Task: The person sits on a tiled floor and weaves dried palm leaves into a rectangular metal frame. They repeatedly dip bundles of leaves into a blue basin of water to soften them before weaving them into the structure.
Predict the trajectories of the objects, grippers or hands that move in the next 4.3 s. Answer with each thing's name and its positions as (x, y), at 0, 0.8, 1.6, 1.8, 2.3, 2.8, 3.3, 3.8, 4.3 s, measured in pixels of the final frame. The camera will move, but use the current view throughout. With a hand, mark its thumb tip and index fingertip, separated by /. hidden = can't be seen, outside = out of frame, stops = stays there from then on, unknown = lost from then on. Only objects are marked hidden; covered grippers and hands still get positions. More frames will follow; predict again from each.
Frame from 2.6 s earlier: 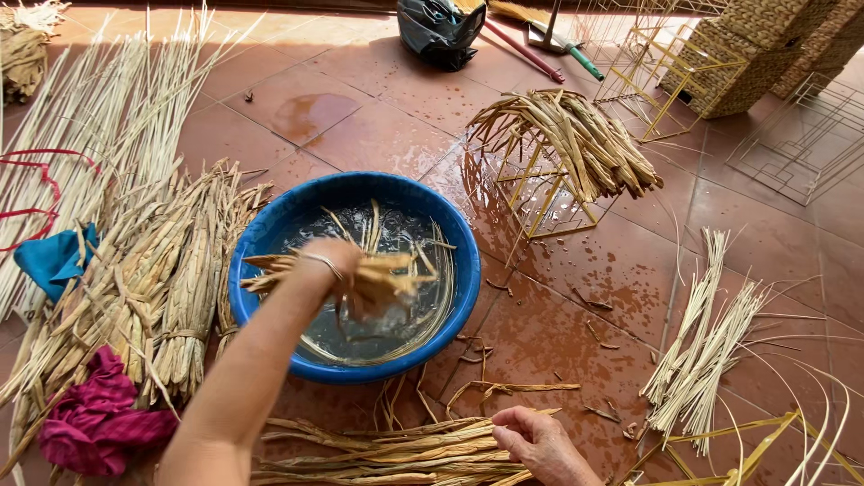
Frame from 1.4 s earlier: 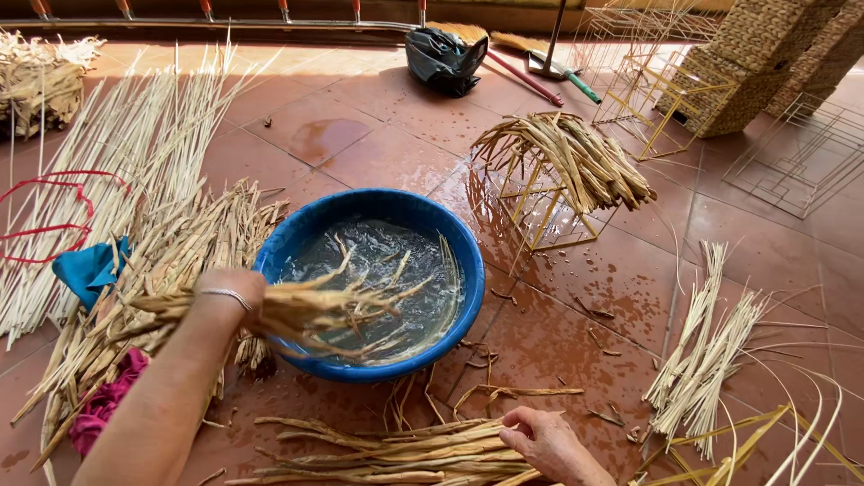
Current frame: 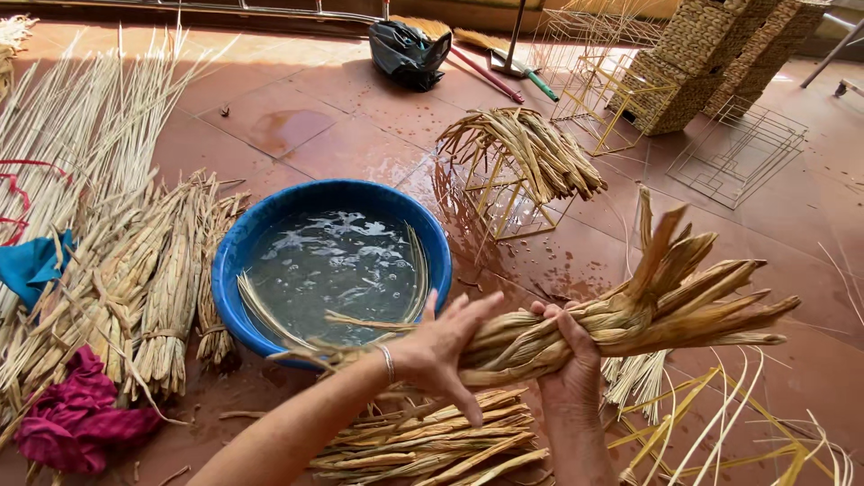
bundle of dried brown leaves: (547, 337) (414, 437) (374, 433) (375, 436) (416, 387) stops
single long dried leaf: hidden hidden hidden hidden hidden (510, 372) (557, 402) (625, 412) (719, 474)
left hand: (484, 413)/(496, 283) (396, 449)/(408, 405) (378, 434)/(393, 395) (383, 464)/(391, 393) (426, 407)/(425, 406) (474, 413)/(476, 404) (607, 360)/(605, 382) (625, 418)/(619, 445) (555, 476)/(529, 485)
right hand: (562, 312)/(563, 305) (577, 335)/(607, 330) (546, 356)/(559, 342) (536, 361)/(544, 348) (530, 363)/(532, 353) (548, 342)/(531, 342) (627, 347)/(599, 344) (721, 369)/(702, 362) outside

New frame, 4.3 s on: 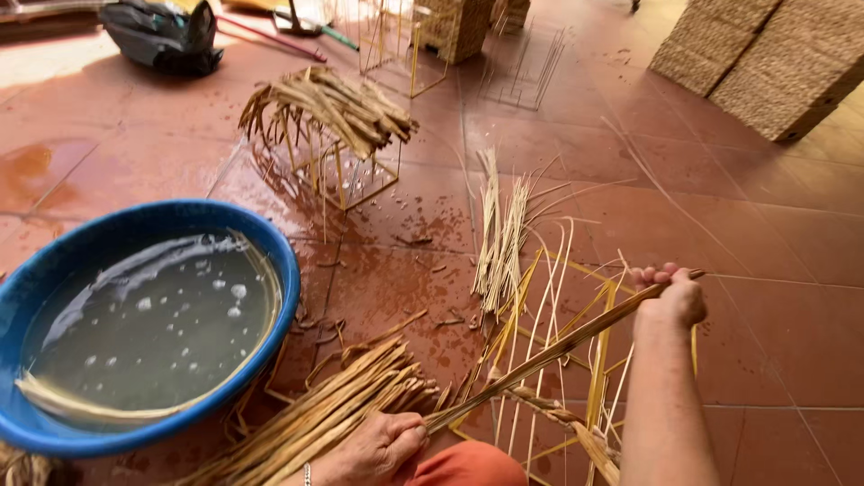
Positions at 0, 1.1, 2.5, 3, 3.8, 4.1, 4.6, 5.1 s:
single long dried leaf: (553, 354) (611, 484) (582, 436) (610, 476) (693, 438) (801, 440) (809, 456) outside
yellow rectangular metal frame with woven edge: (581, 364) (565, 372) (553, 373) (548, 372) (554, 365) (552, 368) (548, 365) (543, 367)
left hand: (427, 430)/(410, 451) (479, 371)/(481, 365) (553, 449)/(565, 440) (575, 435)/(576, 428) (590, 430)/(604, 416) (589, 436)/(583, 422) (606, 439)/(590, 430) (594, 451)/(589, 433)

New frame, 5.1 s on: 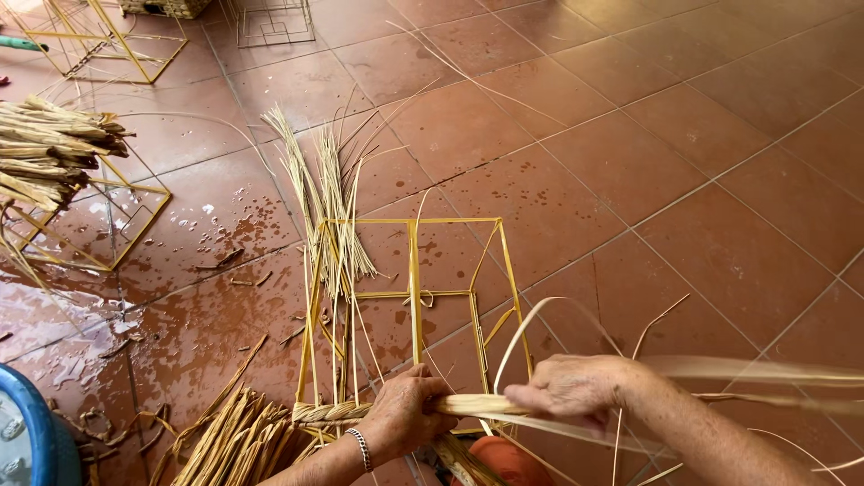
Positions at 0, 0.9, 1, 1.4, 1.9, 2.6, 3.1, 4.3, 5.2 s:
single long dried leaf: (635, 398) (569, 410) (562, 398) (482, 429) (525, 415) (489, 413) (486, 406) (508, 407) (506, 406)
left hand: (451, 426)/(444, 406) (449, 410)/(445, 401) (452, 411)/(442, 404) (449, 390)/(442, 377) (444, 391)/(456, 348) (444, 353)/(443, 327) (450, 390)/(458, 376) (471, 409)/(481, 384) (495, 398)/(480, 398)
right hand: (513, 397)/(544, 418) (474, 402)/(495, 401) (473, 399)/(495, 402) (475, 424)/(493, 437) (481, 462)/(480, 443) (483, 422)/(479, 405) (488, 421)/(476, 393) (498, 393)/(512, 400) (516, 406)/(537, 397)

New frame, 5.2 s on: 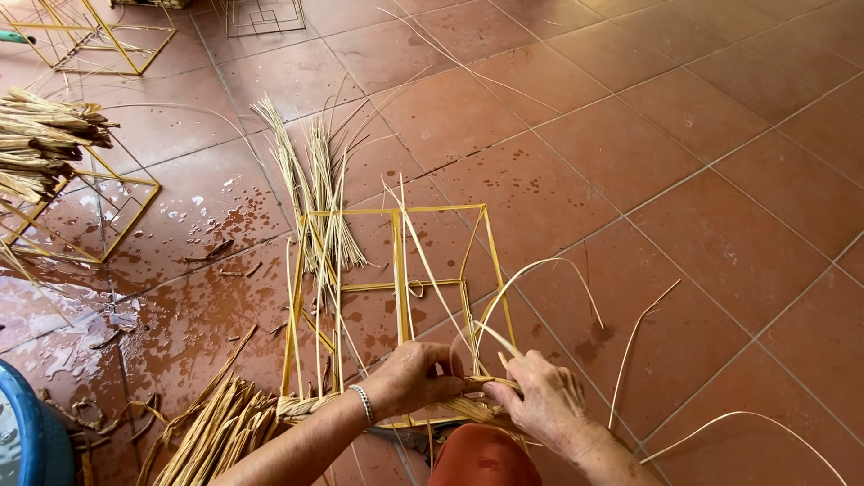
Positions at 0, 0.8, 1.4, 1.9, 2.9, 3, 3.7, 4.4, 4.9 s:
single long dried leaf: (479, 392) (475, 423) (475, 420) (479, 417) (487, 421) (488, 420) (499, 421) (652, 349) (545, 382)
left hand: (466, 384)/(453, 385) (462, 391)/(446, 391) (466, 394)/(447, 393) (466, 388)/(451, 392) (476, 376)/(468, 385) (480, 394)/(476, 387) (452, 401)/(485, 369) (485, 392)/(472, 390) (466, 365)/(472, 381)
right hand: (489, 392)/(510, 382) (491, 429)/(498, 437) (494, 438)/(503, 406) (491, 432)/(505, 426) (503, 380)/(512, 373) (506, 384)/(516, 371) (529, 454)/(534, 444) (540, 376)/(573, 369) (660, 343)/(679, 331)

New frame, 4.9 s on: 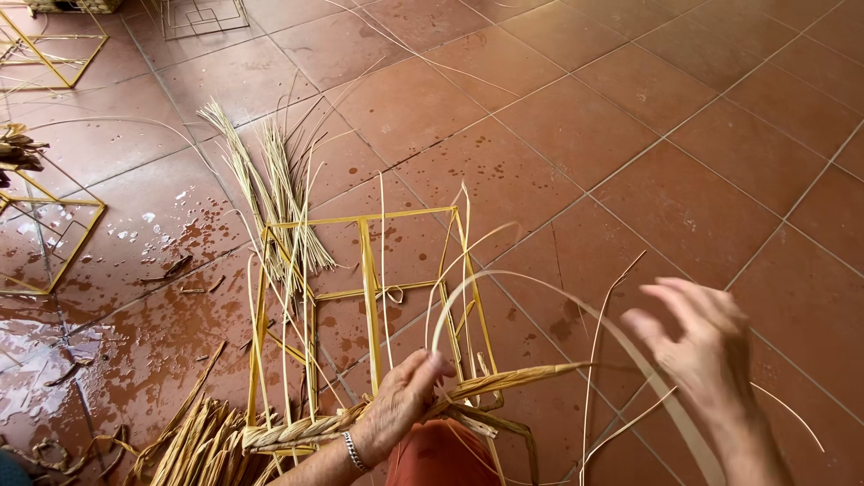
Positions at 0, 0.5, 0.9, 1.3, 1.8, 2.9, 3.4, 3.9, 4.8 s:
single long dried leaf: (520, 377) (555, 402) (478, 409) (496, 406) (481, 401) (498, 386) (503, 397) (527, 389) (477, 317)
left hand: (438, 368)/(446, 383) (455, 413)/(450, 404) (452, 379)/(441, 377) (455, 393)/(451, 384) (465, 420)/(482, 380) (475, 408)/(470, 397) (472, 359)/(465, 361) (455, 332)/(452, 346) (491, 371)/(478, 370)
right hand: (631, 325)/(649, 311) (467, 397)/(491, 387) (481, 400)/(494, 399) (491, 447)/(507, 423) (495, 404)/(499, 396) (488, 387)/(508, 397) (502, 405)/(507, 390) (518, 386)/(503, 382) (508, 357)/(494, 344)

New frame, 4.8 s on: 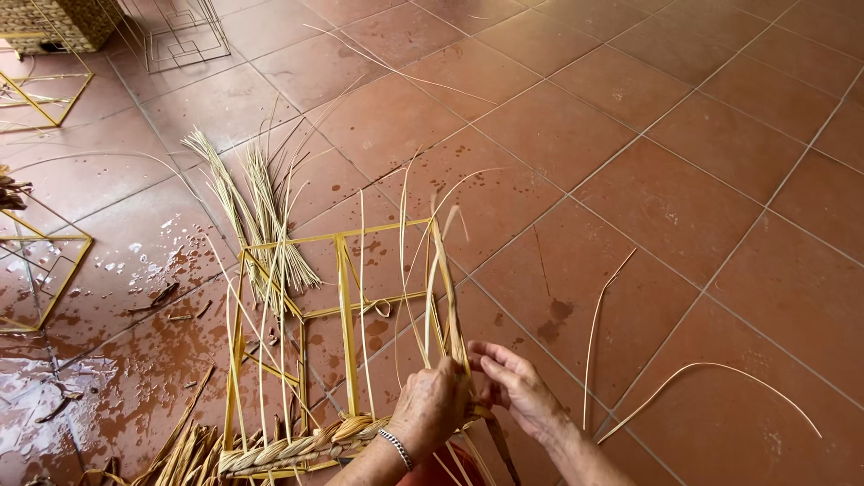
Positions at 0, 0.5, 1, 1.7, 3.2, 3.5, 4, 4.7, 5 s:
single long dried leaf: (452, 324) (490, 386) (493, 397) (635, 305) (462, 409) (437, 404) (317, 448) (298, 448) (369, 321)
left hand: (468, 378)/(455, 377) (471, 416)/(455, 397) (473, 417)/(461, 391) (490, 396)/(483, 363) (433, 411)/(462, 401) (440, 359)/(427, 332) (426, 379)/(418, 344) (308, 414)/(325, 419) (357, 426)/(378, 439)
right hand: (485, 362)/(472, 350) (519, 353)/(506, 368) (541, 363)/(518, 367) (617, 321)/(591, 306) (475, 361)/(473, 367) (471, 354)/(458, 362) (465, 359)/(455, 374) (464, 403)/(458, 373) (449, 394)/(442, 383)

